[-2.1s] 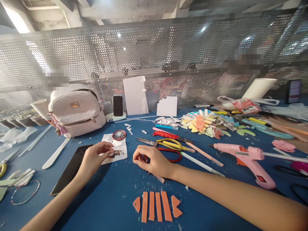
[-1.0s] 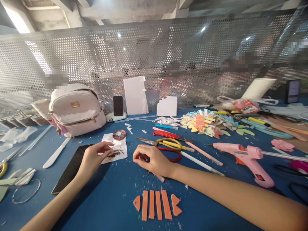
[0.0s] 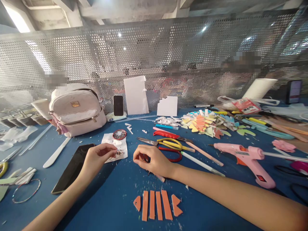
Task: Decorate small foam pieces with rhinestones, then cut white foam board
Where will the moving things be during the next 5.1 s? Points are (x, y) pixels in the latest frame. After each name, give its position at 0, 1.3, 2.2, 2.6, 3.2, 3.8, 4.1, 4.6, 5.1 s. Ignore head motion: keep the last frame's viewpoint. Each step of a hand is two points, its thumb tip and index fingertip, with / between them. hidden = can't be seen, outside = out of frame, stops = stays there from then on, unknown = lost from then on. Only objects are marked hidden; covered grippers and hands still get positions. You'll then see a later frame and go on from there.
left hand: (118, 151)/(116, 151) (129, 161)/(126, 167) (129, 162)/(127, 168) (129, 161)/(127, 166) (129, 160)/(127, 166) (130, 160)/(128, 166) (131, 161)/(130, 166) (132, 160)/(130, 167) (126, 153)/(128, 157)

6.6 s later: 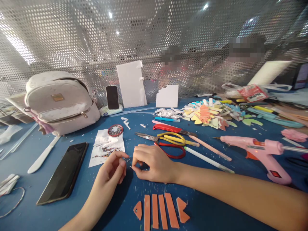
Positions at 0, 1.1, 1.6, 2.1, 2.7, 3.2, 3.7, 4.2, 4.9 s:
thin clear beading thread: (130, 167) (136, 148) (137, 150) (135, 152) (135, 151) (138, 156) (136, 164) stops
left hand: (127, 157)/(126, 157) (133, 144)/(135, 138) (137, 139)/(140, 131) (125, 153)/(122, 157) (124, 161)/(123, 166) (134, 157)/(133, 154) (129, 164)/(128, 155) (130, 162)/(127, 153) (127, 163)/(128, 154)
right hand: (135, 165)/(137, 168) (137, 150)/(136, 155) (136, 149)/(136, 150) (135, 149)/(137, 152) (135, 149)/(136, 152) (140, 155)/(143, 156) (143, 164)/(147, 163) (142, 166)/(146, 166) (142, 167)/(146, 164)

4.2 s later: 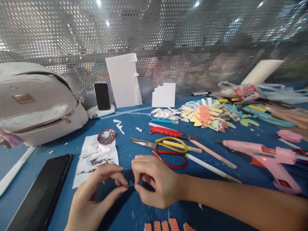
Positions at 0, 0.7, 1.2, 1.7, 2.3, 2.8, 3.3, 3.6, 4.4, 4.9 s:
left hand: (124, 182)/(121, 172) (121, 182)/(122, 172) (120, 183)/(123, 175) (120, 184)/(126, 178) (121, 184)/(126, 185) (120, 184)/(126, 187) (122, 186)/(127, 190) (123, 183)/(128, 184) (124, 184)/(125, 185) (123, 184)/(122, 182)

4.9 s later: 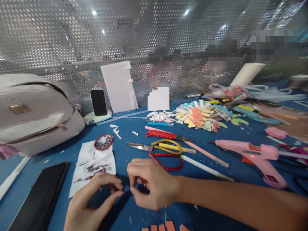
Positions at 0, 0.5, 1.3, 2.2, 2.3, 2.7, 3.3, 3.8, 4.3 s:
thin clear beading thread: (128, 189) (128, 191) (126, 179) (126, 168) (125, 168) (125, 168) (124, 169) (126, 177) (126, 191)
left hand: (119, 189)/(118, 187) (123, 189)/(123, 188) (119, 177)/(125, 182) (105, 170)/(105, 174) (103, 185)/(100, 186) (94, 191)/(94, 191) (101, 196)/(97, 201) (119, 190)/(117, 197) (115, 191)/(114, 190)
right hand: (136, 190)/(139, 189) (134, 192)/(136, 191) (123, 179)/(125, 178) (126, 167)/(127, 169) (126, 166)/(127, 168) (126, 166)/(127, 169) (125, 167)/(127, 170) (128, 176)/(132, 178) (134, 192)/(138, 190)

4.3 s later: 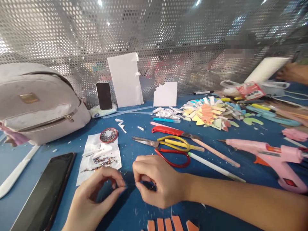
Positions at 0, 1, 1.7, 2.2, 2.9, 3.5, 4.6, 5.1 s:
thin clear beading thread: (134, 185) (133, 186) (133, 188) (132, 187) (132, 187) (133, 187) (133, 193) (132, 160)
left hand: (122, 184)/(120, 182) (121, 184)/(120, 184) (122, 188)/(125, 189) (121, 188)/(123, 187) (121, 186)/(124, 187) (120, 187)/(125, 188) (127, 194)/(133, 200) (119, 157)/(127, 157)
right hand: (141, 186)/(146, 185) (141, 186)/(145, 187) (141, 189)/(144, 188) (142, 188)/(145, 188) (142, 189)/(144, 188) (142, 189)/(145, 189) (137, 192)/(139, 193) (136, 161)/(127, 157)

